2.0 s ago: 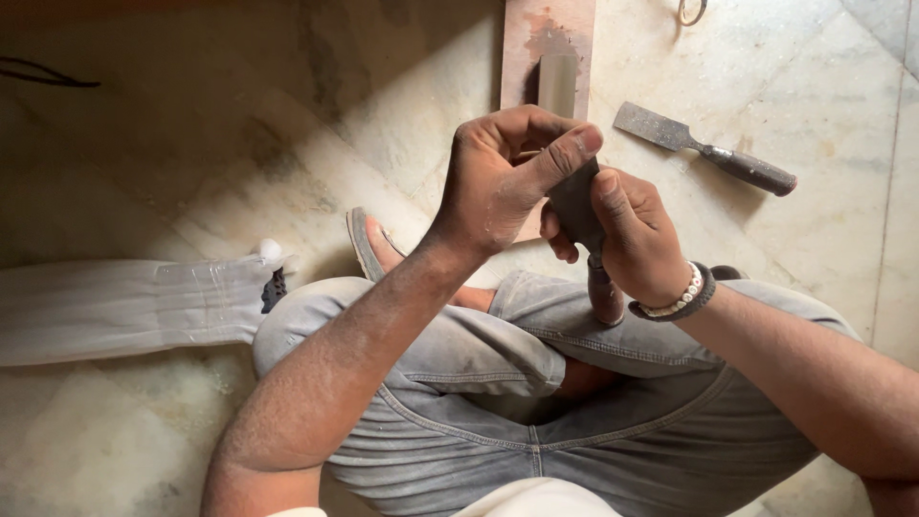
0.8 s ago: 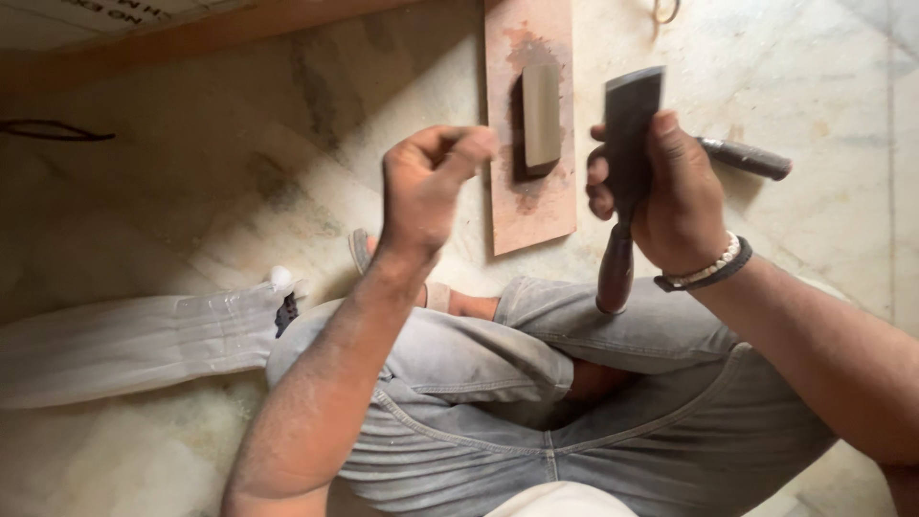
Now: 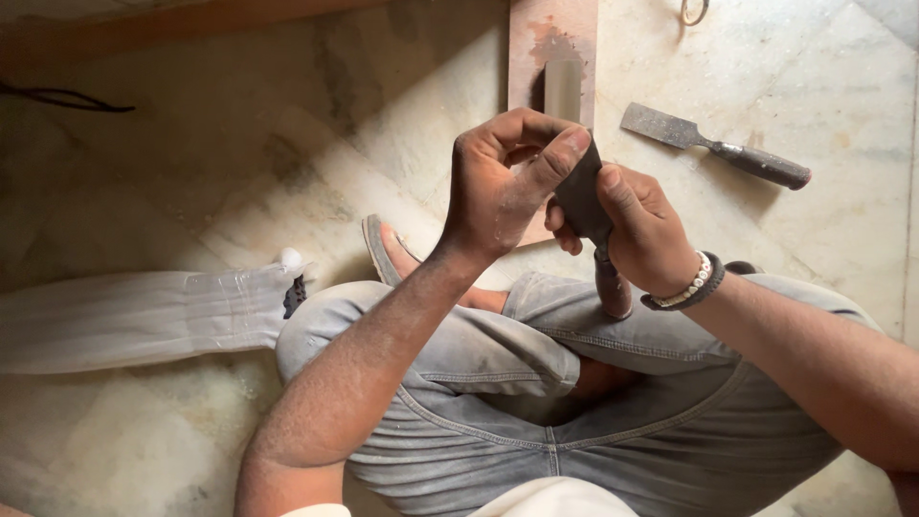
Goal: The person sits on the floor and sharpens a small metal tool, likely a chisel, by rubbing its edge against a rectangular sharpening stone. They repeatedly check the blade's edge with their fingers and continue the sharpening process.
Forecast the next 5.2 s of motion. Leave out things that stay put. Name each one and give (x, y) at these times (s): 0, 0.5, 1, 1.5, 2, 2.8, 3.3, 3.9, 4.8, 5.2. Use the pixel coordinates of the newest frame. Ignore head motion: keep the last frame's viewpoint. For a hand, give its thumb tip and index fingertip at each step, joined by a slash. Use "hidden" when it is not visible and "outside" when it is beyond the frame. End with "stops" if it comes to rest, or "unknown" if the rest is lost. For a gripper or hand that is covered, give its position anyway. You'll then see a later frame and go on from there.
wide chisel with brown wooden handle: (592, 223) (585, 227) (621, 202) (601, 210) (596, 203) (584, 217) (579, 215) (595, 204) (594, 212) (595, 212)
left hand: (573, 141)/(580, 146) (583, 142)/(565, 156) (520, 122)/(523, 142) (564, 142)/(570, 131) (563, 148)/(567, 119) (570, 165)/(580, 128) (560, 151)/(568, 120) (534, 124)/(536, 137) (579, 200)/(597, 133) (574, 200)/(592, 139)
right hand: (616, 169)/(566, 199) (605, 177)/(560, 214) (661, 137)/(595, 150) (630, 154)/(572, 171) (623, 142)/(575, 177) (602, 171)/(562, 203) (588, 179)/(552, 197) (596, 171)/(575, 185) (589, 219)/(566, 210) (590, 225)/(565, 212)

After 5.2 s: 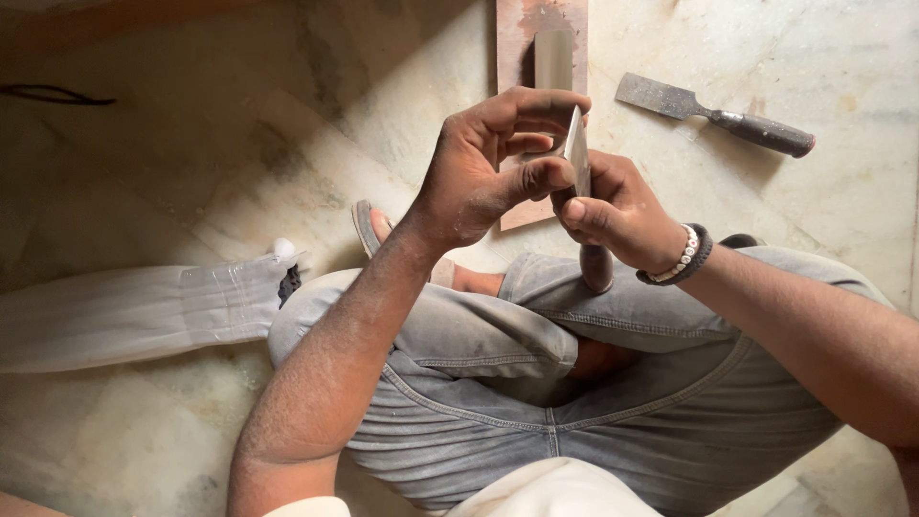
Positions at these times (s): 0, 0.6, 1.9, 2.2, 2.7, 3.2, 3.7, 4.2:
wide chisel with brown wooden handle: (583, 194) (579, 196) (605, 167) (603, 202) (578, 209) stops
left hand: (554, 183)/(575, 117) (548, 170)/(575, 112) (522, 137)/(559, 125) (562, 162)/(570, 121) (565, 141)/(561, 98) (562, 137)/(572, 87) (551, 127)/(555, 106) (538, 131)/(543, 124)
right hand: (576, 208)/(554, 195) (560, 211)/(543, 196) (578, 162)/(577, 161) (636, 168)/(561, 194) (592, 141)/(554, 201) (592, 145)/(554, 208) (598, 144)/(540, 186) (608, 149)/(527, 186)

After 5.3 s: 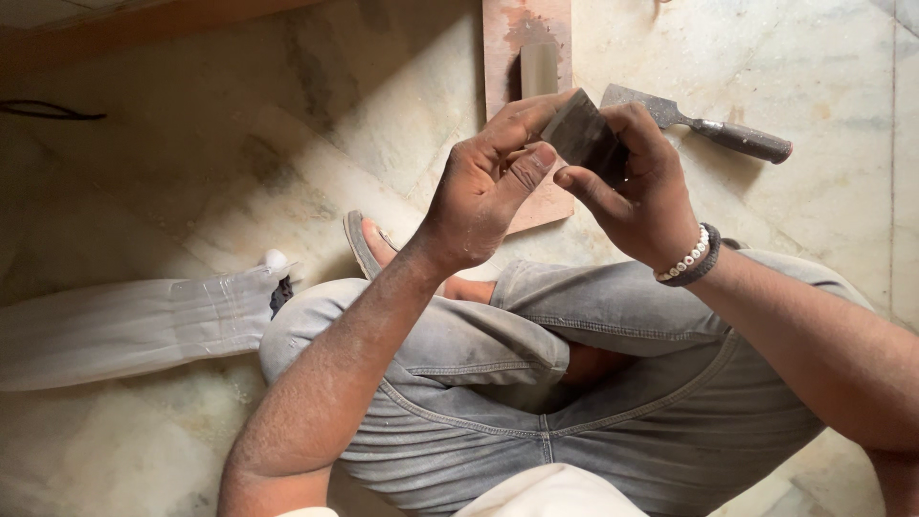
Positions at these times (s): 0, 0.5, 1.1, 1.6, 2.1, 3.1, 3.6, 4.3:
wide chisel with brown wooden handle: (600, 151) (598, 157) (595, 179) (608, 156) (597, 152) (592, 175) (585, 181) (582, 178)
left hand: (550, 152)/(572, 107) (550, 157)/(564, 109) (545, 142)/(555, 130) (536, 138)/(536, 136) (499, 115)/(505, 160) (548, 146)/(549, 139) (550, 135)/(534, 152) (551, 140)/(538, 147)
right hand: (556, 181)/(584, 136) (552, 186)/(584, 141) (542, 204)/(570, 153) (558, 182)/(592, 139) (555, 191)/(581, 144) (542, 204)/(565, 154) (537, 210)/(565, 155) (538, 209)/(557, 161)

